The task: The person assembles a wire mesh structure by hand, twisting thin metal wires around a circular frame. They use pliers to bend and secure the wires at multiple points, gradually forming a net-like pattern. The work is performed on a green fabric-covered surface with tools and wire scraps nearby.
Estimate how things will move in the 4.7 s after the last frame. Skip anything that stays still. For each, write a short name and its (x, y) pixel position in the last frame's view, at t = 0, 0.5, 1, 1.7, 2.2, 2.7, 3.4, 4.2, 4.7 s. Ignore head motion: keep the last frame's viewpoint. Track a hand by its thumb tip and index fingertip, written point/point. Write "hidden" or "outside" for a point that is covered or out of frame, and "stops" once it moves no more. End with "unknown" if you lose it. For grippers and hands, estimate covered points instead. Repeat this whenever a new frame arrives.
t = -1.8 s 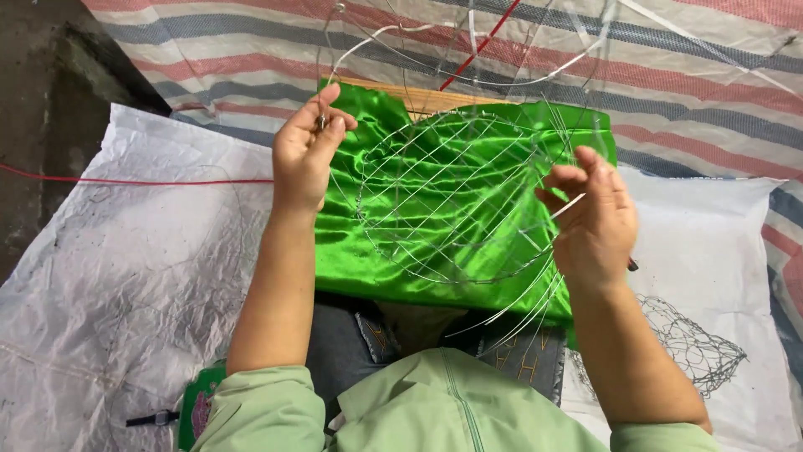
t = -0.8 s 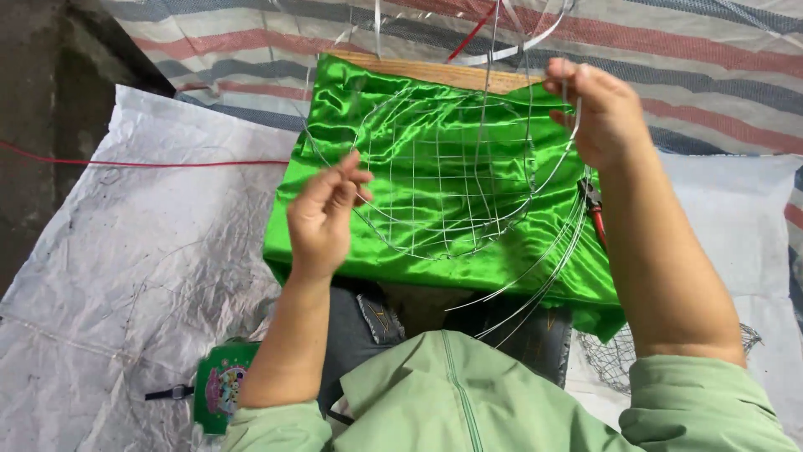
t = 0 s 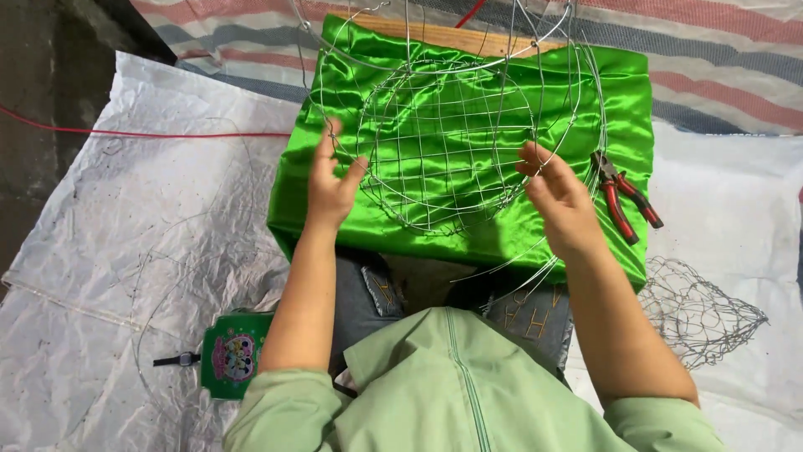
round wire mesh basket frame: (445, 113) (450, 99) (438, 108) (429, 107) (443, 109) (440, 117) (431, 111) (438, 115) (438, 115)
left hand: (367, 152)/(335, 119) (345, 166)/(364, 144) (363, 170)/(382, 169) (345, 160)/(380, 169) (382, 153)/(392, 197) (384, 148)/(391, 194) (362, 149)/(382, 184) (348, 190)/(346, 169) (455, 256)/(454, 251)
right hand: (529, 180)/(532, 144) (599, 166)/(609, 134) (549, 117)/(545, 97) (489, 193)/(489, 183) (442, 176)/(455, 185) (442, 173)/(450, 178) (529, 159)/(525, 148) (619, 190)/(626, 190) (574, 212)/(591, 200)

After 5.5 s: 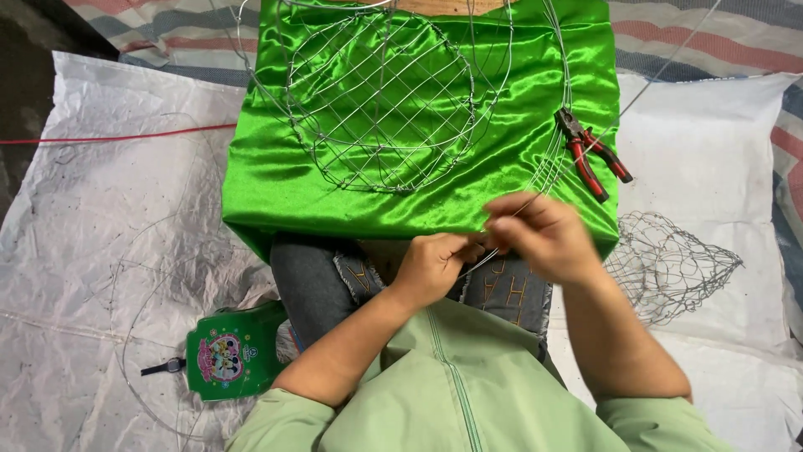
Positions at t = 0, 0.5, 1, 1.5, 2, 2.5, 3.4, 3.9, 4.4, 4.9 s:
round wire mesh basket frame: (380, 88) (378, 85) (370, 67) (370, 65) (392, 55) (374, 68) (359, 75) (360, 75) (363, 75) (370, 78)
single thin metal wire: (590, 148) (592, 145) (548, 116) (540, 171) (552, 238) (532, 229) (544, 237) (520, 217) (522, 207) (525, 206)
left hand: (470, 245)/(485, 242) (409, 185)/(412, 186) (387, 152)/(398, 153) (405, 151)/(407, 132) (422, 140)/(417, 125) (406, 178)/(399, 163) (406, 179)/(392, 160) (413, 180)/(398, 154) (412, 174)/(399, 157) (415, 172)/(408, 157)
right hand: (497, 224)/(490, 205) (490, 192)/(485, 187) (456, 158)/(452, 153) (475, 157)/(470, 160) (481, 187)/(479, 189) (489, 218)/(486, 219) (490, 217)/(488, 218) (478, 202)/(477, 194) (474, 197)/(475, 189) (471, 198)/(472, 189)

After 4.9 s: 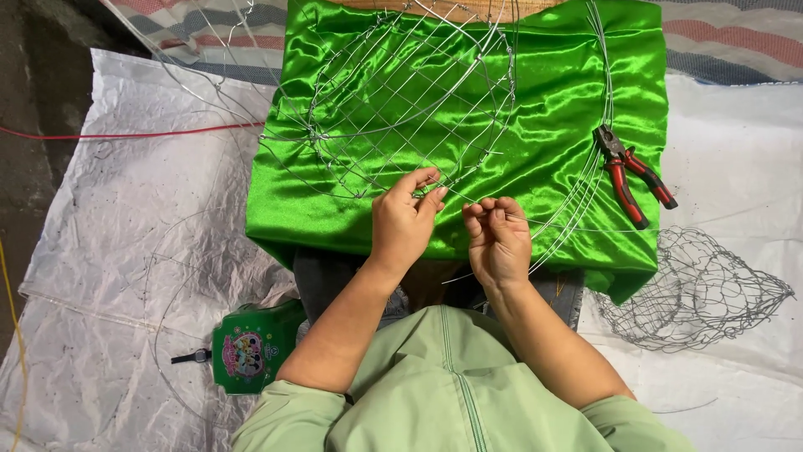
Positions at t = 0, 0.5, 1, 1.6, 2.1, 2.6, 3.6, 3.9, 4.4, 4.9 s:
round wire mesh basket frame: (397, 93) (399, 92) (403, 93) (409, 93) (413, 94) (414, 97) stops
single thin metal wire: (558, 226) (548, 228) (547, 202) (553, 215) (564, 221) (570, 210) (567, 259) (578, 254) (575, 256) (582, 254)
left hand: (441, 187)/(434, 170) (441, 187)/(437, 181) (446, 200)/(432, 194) (443, 200)/(438, 189) (446, 201)/(422, 195) (445, 201)/(425, 202) (434, 207)/(416, 193) (438, 208)/(417, 194) (438, 201)/(429, 208) (438, 214)/(439, 191)
right hand: (500, 210)/(501, 201) (479, 201)/(474, 190) (488, 191)/(479, 190) (481, 193)/(473, 193) (480, 195)/(471, 196) (470, 207)/(478, 203) (458, 207)/(463, 211) (458, 207)/(464, 215) (454, 205)/(463, 219) (462, 202)/(469, 214)

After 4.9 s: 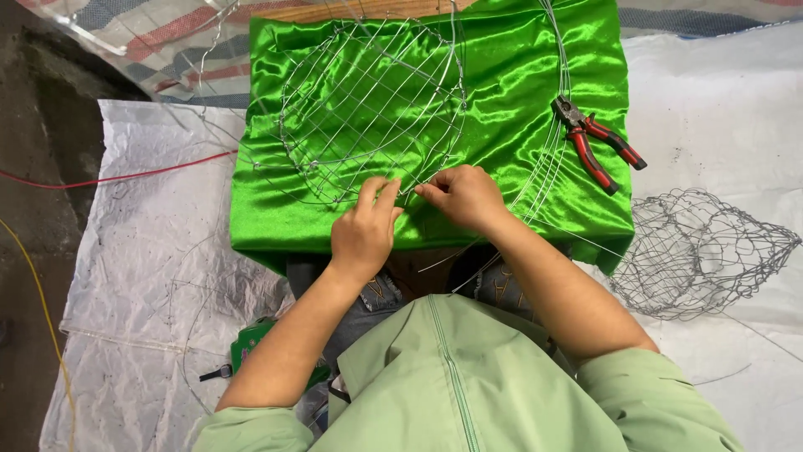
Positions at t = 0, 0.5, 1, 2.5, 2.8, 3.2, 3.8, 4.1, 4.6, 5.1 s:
round wire mesh basket frame: (361, 98) (358, 98) (356, 97) (358, 87) (361, 86) (364, 82) (363, 88) stops
single thin metal wire: (546, 225) (554, 224) (553, 223) (535, 220) (532, 216) hidden hidden hidden hidden hidden
left hand: (399, 205)/(396, 182) (404, 200)/(402, 189) (404, 203)/(397, 196) (393, 173)/(395, 176) (384, 170)/(394, 159) (417, 166)/(403, 171) (404, 166)/(398, 171) (404, 169)/(401, 176) (410, 190)/(403, 179) (411, 198)/(402, 175)
right hand: (423, 190)/(434, 201) (421, 191)/(431, 201) (420, 191)/(429, 201) (416, 179)/(425, 193) (414, 176)/(423, 192) (417, 179)/(426, 192) (423, 180)/(429, 189) (425, 180)/(429, 191) (425, 192)/(430, 202) (425, 190)/(431, 200)

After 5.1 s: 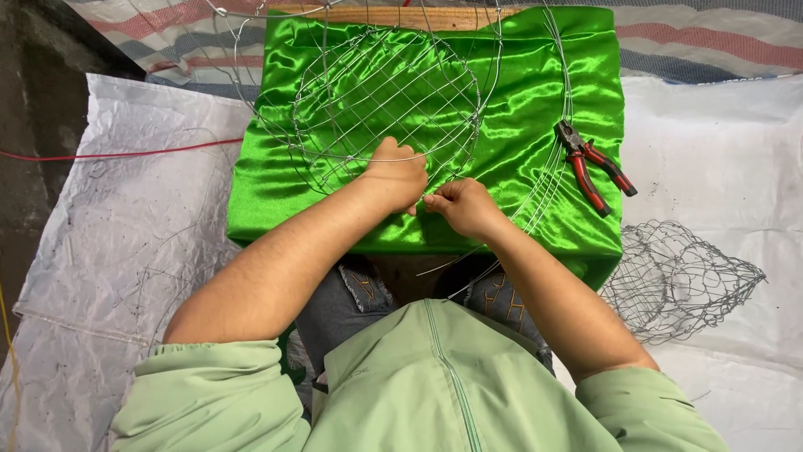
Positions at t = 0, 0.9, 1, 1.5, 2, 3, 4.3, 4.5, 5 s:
round wire mesh basket frame: (381, 98) (388, 101) (387, 101) (386, 106) (381, 89) (388, 83) (371, 83) (370, 71) (377, 68)
single thin metal wire: hidden hidden hidden (526, 206) (600, 144) (602, 127) hidden hidden hidden
left hand: (413, 208)/(407, 185) (396, 222)/(398, 207) (408, 213)/(406, 193) (410, 214)/(403, 200) (425, 161)/(430, 140) (422, 142)/(439, 146) (429, 160)/(423, 156) (406, 137)/(404, 138) (404, 135)/(401, 139)
right hand: (428, 201)/(432, 212) (441, 201)/(445, 206) (444, 201)/(449, 205) (448, 202)/(447, 211) (463, 152)/(479, 155) (489, 146)/(481, 144) (436, 145)/(428, 136) (548, 101)/(574, 64) (592, 196)/(606, 160)

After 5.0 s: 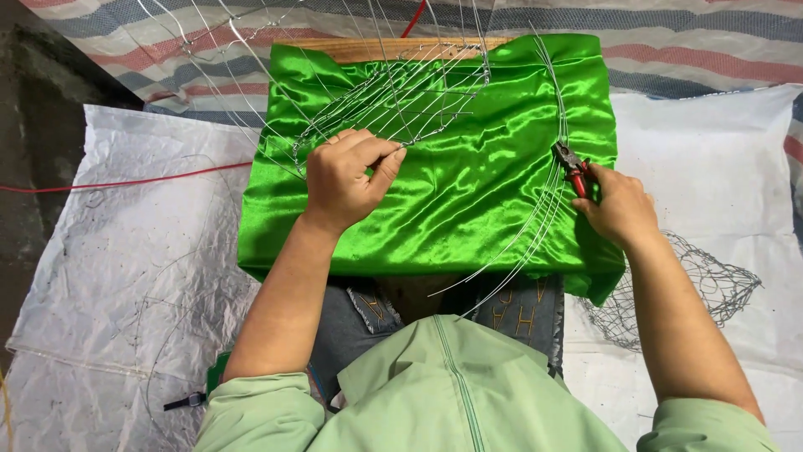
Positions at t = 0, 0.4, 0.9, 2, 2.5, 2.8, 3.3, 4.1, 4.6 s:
round wire mesh basket frame: (374, 82) (376, 76) (376, 79) (373, 89) (380, 91) (383, 96) (392, 108) stops
red-handled pliers: (581, 177) (593, 182) (474, 184) (472, 174) (471, 173) (482, 176) (503, 185) (515, 188) (514, 230)
left hand: (401, 149)/(399, 153) (403, 144)/(399, 145) (412, 155)/(407, 146) (423, 160)/(415, 149) (431, 155)/(427, 147) (441, 155)/(438, 148) (458, 160)/(459, 151) (468, 173)/(469, 169) (452, 174)/(453, 168)
right hand: (580, 205)/(592, 170) (591, 211)/(591, 190) (476, 210)/(469, 180) (488, 200)/(487, 157) (489, 190)/(495, 151) (495, 192)/(507, 161) (519, 208)/(536, 190) (541, 200)/(548, 178) (521, 253)/(510, 242)

